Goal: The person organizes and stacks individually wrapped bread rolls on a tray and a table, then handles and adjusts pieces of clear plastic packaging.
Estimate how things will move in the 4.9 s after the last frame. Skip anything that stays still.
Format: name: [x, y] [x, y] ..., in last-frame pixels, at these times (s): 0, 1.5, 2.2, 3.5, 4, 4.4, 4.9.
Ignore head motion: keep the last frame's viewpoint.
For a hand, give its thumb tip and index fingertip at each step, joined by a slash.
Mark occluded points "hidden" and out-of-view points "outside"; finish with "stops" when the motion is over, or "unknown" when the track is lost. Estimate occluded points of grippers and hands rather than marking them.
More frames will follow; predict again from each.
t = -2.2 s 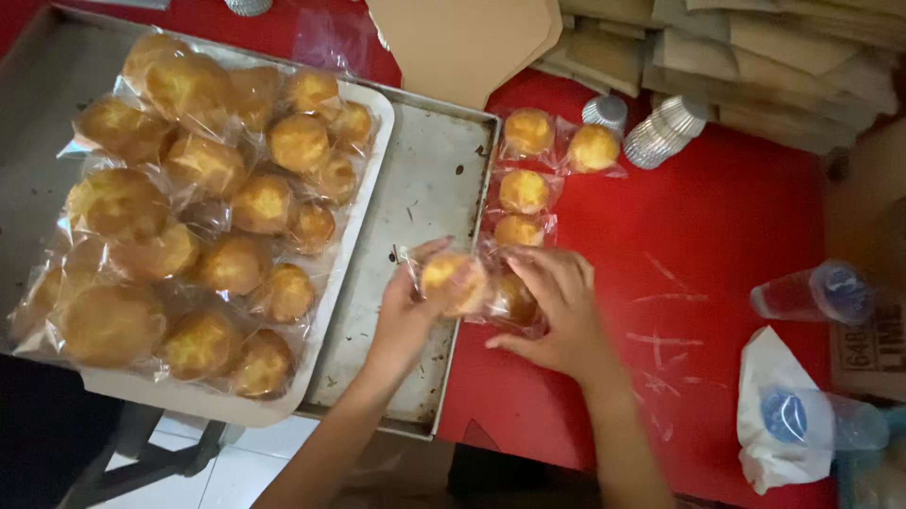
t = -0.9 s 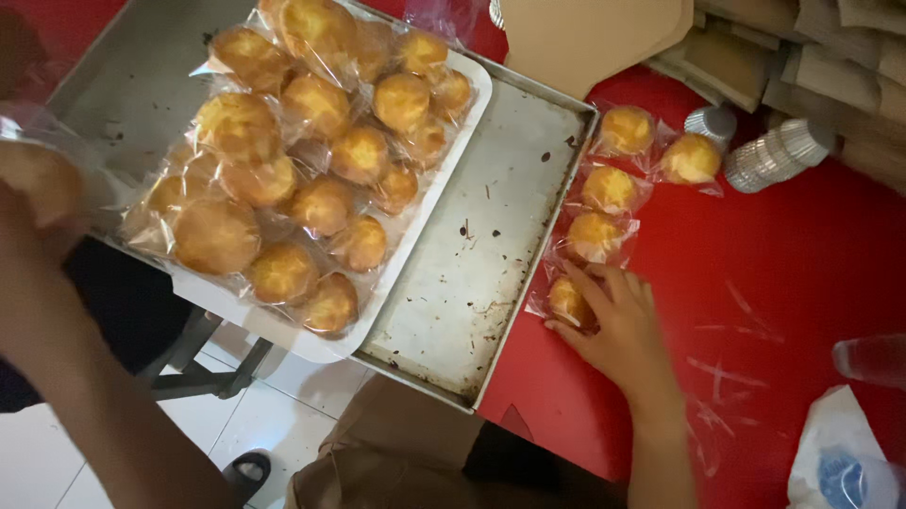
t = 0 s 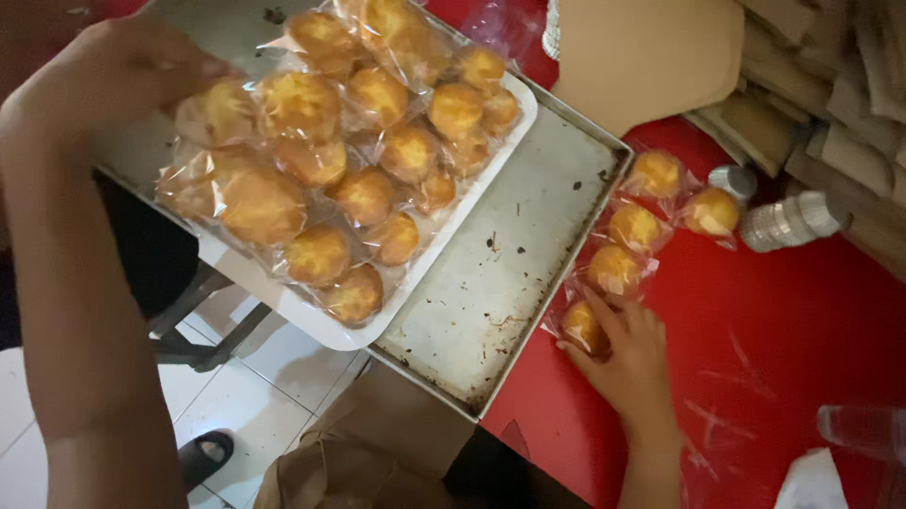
wrapped bread roll: [219, 113] [261, 97] [264, 95] [256, 91] [262, 99] stops
wrapped bread roll: [585, 325] [556, 302] [479, 184] [447, 122] stops
left hand: [232, 81]/[208, 94] [247, 92]/[223, 103] [292, 135]/[273, 70] [368, 169]/[313, 66] [370, 168]/[322, 63] [564, 374]/[585, 328] [592, 328]/[605, 267]
right hand: [562, 344]/[583, 287] [532, 326]/[557, 267] [458, 216]/[471, 152] [432, 157]/[435, 97] [461, 172]/[485, 116] [648, 251]/[675, 218] [613, 303]/[644, 277]

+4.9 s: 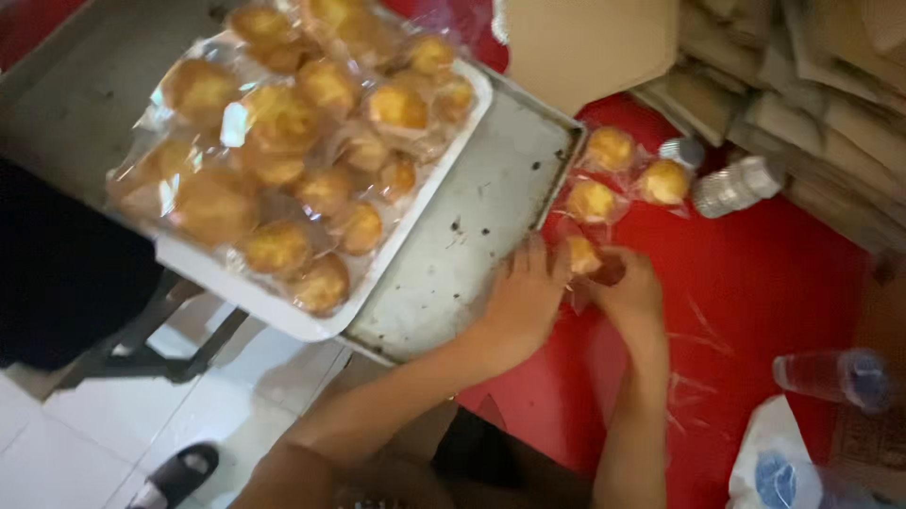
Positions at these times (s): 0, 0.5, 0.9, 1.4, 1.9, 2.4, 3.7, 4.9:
wrapped bread roll: [582, 256] [604, 235] [291, 10] [282, 50] [292, 52] stops
wrapped bread roll: [592, 201] [592, 201] [592, 201] [592, 201] [592, 201] [604, 206] hidden [429, 252]
wrapped bread roll: [662, 181] [662, 181] [662, 181] [662, 181] [662, 181] [662, 187] [621, 242] [621, 242]
wrapped bread roll: [610, 148] [610, 148] [610, 148] [610, 148] [610, 148] [610, 148] [610, 148] [585, 125]
left hand: [554, 305]/[561, 244] [537, 326]/[544, 246] [443, 346]/[449, 295] [165, 181]/[126, 133] [326, 218]/[316, 171] [585, 257]/[607, 220] [581, 330]/[588, 319] [461, 278]/[451, 220]
right hand: [575, 280]/[603, 253] [599, 253]/[642, 215] [288, 42]/outside [302, 65]/[315, 28] [576, 90]/[579, 77] [653, 215]/[662, 180] [613, 188]/[646, 144] [572, 149]/[584, 77]

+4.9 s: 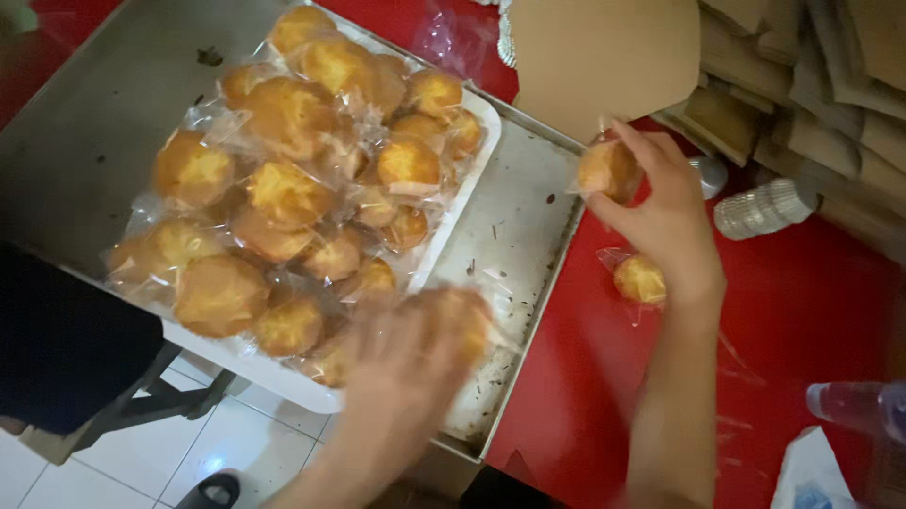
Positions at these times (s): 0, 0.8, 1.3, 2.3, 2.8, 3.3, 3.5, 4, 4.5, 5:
wrapped bread roll: [450, 325] [299, 275] [311, 272] [319, 276] stops
wrapped bread roll: [640, 279] [640, 279] [640, 279] [640, 279] [640, 279] [640, 279] [640, 279] [640, 279] [633, 269] [496, 189]
wrapped bread roll: [607, 170] [657, 192] [670, 193] [475, 71] [431, 70] [431, 85] [428, 86] [441, 85] stops
left hand: [485, 350]/[472, 295] [249, 331]/[322, 279] [335, 327]/[334, 256] [287, 327]/[299, 287] [273, 319]/[286, 288] [275, 322]/[281, 280] [271, 320]/[279, 273] [330, 339]/[338, 306] outside outside/[445, 501]
right hand: [594, 196]/[606, 122] [650, 227]/[674, 143] [664, 228]/[694, 144] [441, 93]/[474, 21] [395, 62]/[442, 34] [432, 85]/[443, 44] [429, 85]/[441, 42] [557, 166]/[575, 126] [617, 286]/[652, 240] [471, 229]/[507, 141]

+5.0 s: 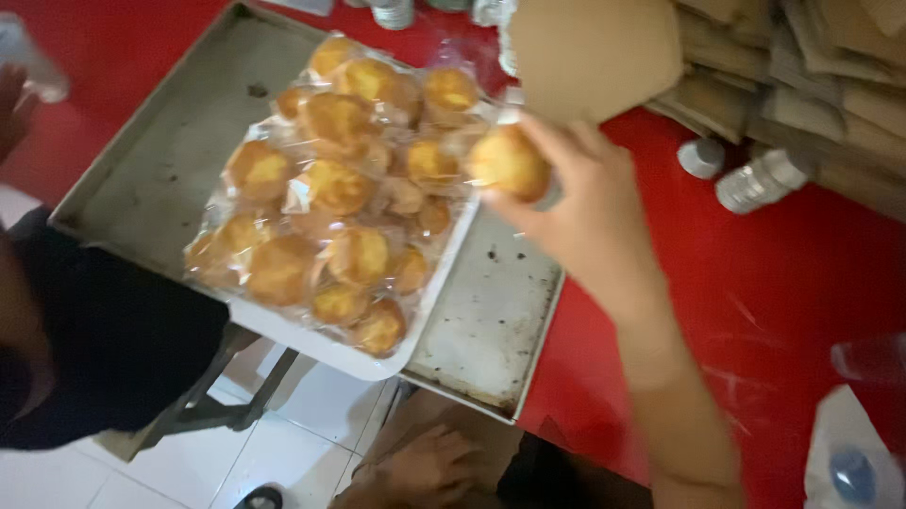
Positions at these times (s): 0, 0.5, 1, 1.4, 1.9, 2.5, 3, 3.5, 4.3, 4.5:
wrapped bread roll: [508, 164] [266, 198] [254, 203] [246, 205] [272, 199] [272, 199] [272, 199] [272, 199] hidden hidden
left hand: [476, 484]/[483, 476] [472, 473]/[495, 443] [470, 467]/[494, 441] [470, 467]/[496, 443] outside/[448, 490] [313, 209]/[258, 143] [762, 338]/[752, 329] [789, 316]/[786, 315] [766, 331]/[778, 336] [755, 332]/[772, 340]
right hand: [489, 197]/[514, 120] [254, 235]/[254, 162] [215, 234]/[219, 163] [212, 238]/[205, 173] [556, 162]/[550, 124] [700, 285]/[707, 263] [725, 315]/[711, 345] [728, 312]/[717, 339] [743, 344]/[717, 349] [727, 343]/[708, 356]

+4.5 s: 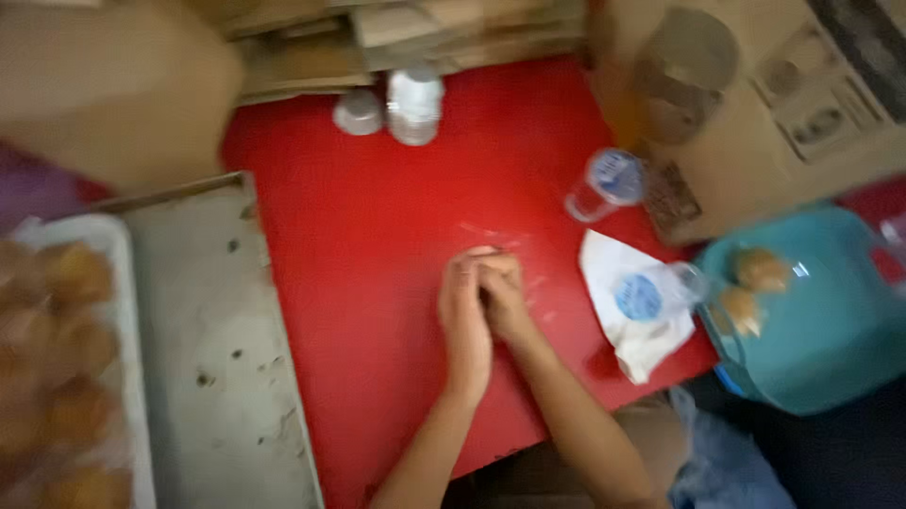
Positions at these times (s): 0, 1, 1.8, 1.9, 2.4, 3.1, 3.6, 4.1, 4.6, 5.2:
clear plastic wrapper: [31, 184] [31, 184] [31, 184] [31, 184] [31, 184] [31, 184] [31, 184] [31, 184] [31, 184] [8, 191]
thin clear plastic strips: [521, 295] [521, 295] [521, 295] [521, 295] [521, 295] [521, 295] [521, 295] [521, 295] [495, 289] [498, 341]
left hand: [465, 263]/[485, 256] [459, 273]/[478, 256] [453, 277]/[477, 263] [452, 277]/[478, 262] [457, 279]/[489, 267] [453, 267]/[493, 254] [479, 355]/[478, 310] [552, 474]/[541, 415] [517, 453]/[510, 394] outside
right hand: [472, 273]/[471, 291] [479, 268]/[482, 294] [466, 275]/[462, 301] [464, 274]/[463, 302] [462, 275]/[490, 303] [461, 273]/[488, 307] [536, 225]/[526, 274] [547, 212]/[536, 216] [488, 327]/[477, 291] [508, 394]/[486, 356]

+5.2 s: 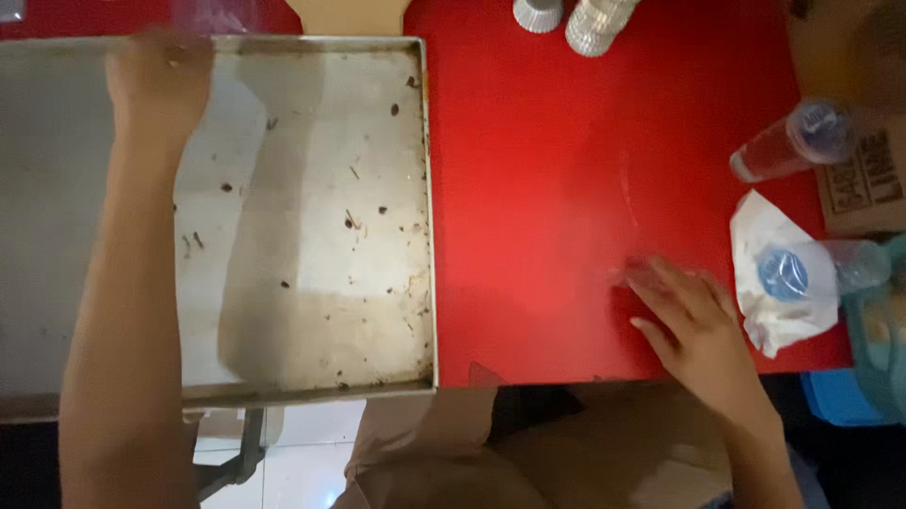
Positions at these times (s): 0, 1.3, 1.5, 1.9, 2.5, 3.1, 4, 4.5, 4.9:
clear plastic wrapper: [219, 17] [170, 23] [190, 59] [532, 293] [536, 280] [511, 257] [541, 268] [585, 272] [572, 282]
thin clear plastic strips: [630, 276] [646, 277] [642, 273] [659, 274] [676, 267] stops
left hand: [208, 33]/[202, 68] [120, 7]/[124, 20] [191, 80]/[192, 102] [530, 316]/[515, 312] [554, 305]/[531, 306] [562, 273]/[552, 237] [525, 264]/[541, 251] [567, 276]/[588, 256] [572, 274]/[592, 238]
right hand: [641, 321]/[634, 277] [655, 272]/[667, 247] [660, 262]/[662, 232] [679, 277]/[674, 239] [602, 306]/[620, 295] [548, 240]/[552, 231] [562, 286]/[555, 287] [645, 301]/[614, 277] [601, 277]/[621, 265]

